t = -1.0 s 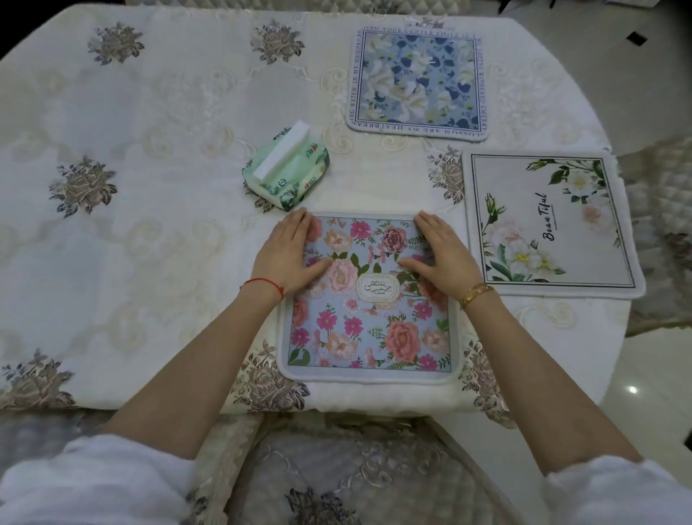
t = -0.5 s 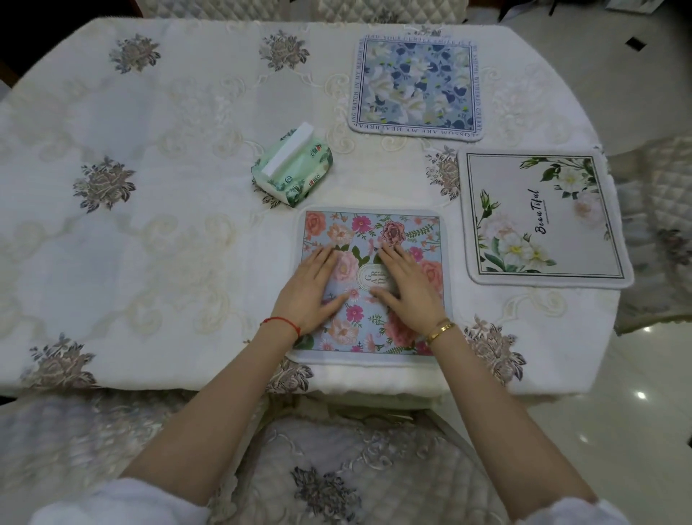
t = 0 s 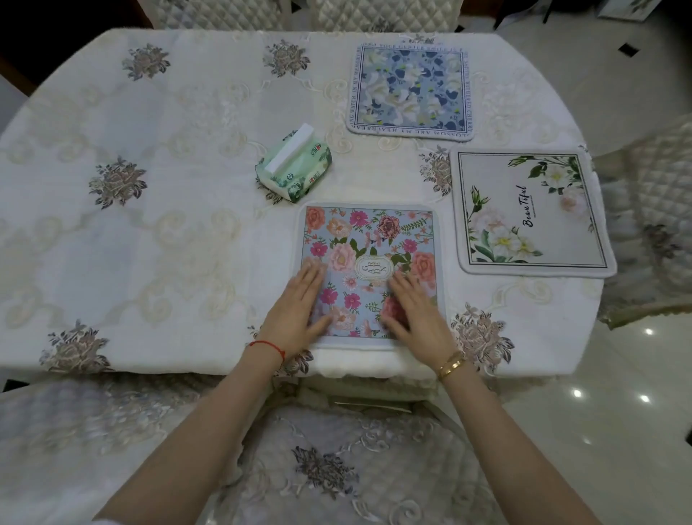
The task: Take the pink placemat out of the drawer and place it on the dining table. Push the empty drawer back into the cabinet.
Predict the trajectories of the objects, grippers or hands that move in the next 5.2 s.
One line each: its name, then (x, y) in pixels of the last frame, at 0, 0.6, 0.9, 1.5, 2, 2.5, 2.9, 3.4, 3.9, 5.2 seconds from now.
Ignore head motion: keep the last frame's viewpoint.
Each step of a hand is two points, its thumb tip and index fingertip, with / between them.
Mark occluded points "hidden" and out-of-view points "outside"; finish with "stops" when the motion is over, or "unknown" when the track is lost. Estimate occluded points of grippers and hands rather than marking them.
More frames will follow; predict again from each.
left hand: (336, 312)/(321, 266) (311, 338)/(296, 297) (308, 361)/(307, 333) (329, 489)/(324, 449) outside outside outside outside outside outside
right hand: (381, 313)/(392, 275) (418, 343)/(429, 305) (437, 366)/(443, 332) (520, 495)/(525, 446) outside outside outside outside outside outside

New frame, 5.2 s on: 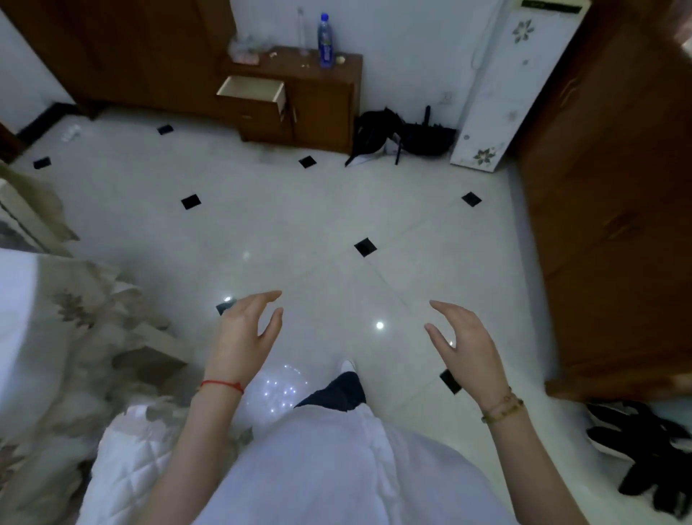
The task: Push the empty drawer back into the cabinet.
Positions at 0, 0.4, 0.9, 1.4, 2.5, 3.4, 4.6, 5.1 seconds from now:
wooden drawer with white interior: (251, 100) (251, 100) (251, 100) (251, 100) (251, 100) (252, 97) (263, 94) (265, 95)
left hand: (276, 314)/(275, 299) (281, 175)/(280, 166) (277, 76)/(275, 71) (233, 43)/(231, 39) outside (223, 80)/(224, 78) (236, 88)/(237, 82) (242, 88)/(239, 75)
right hand: (430, 329)/(433, 309) (400, 188)/(402, 176) (366, 87)/(367, 80) (313, 42)/(313, 37) (242, 3)/outside (252, 90)/(257, 88) (260, 88)/(263, 85) (257, 86)/(266, 78)

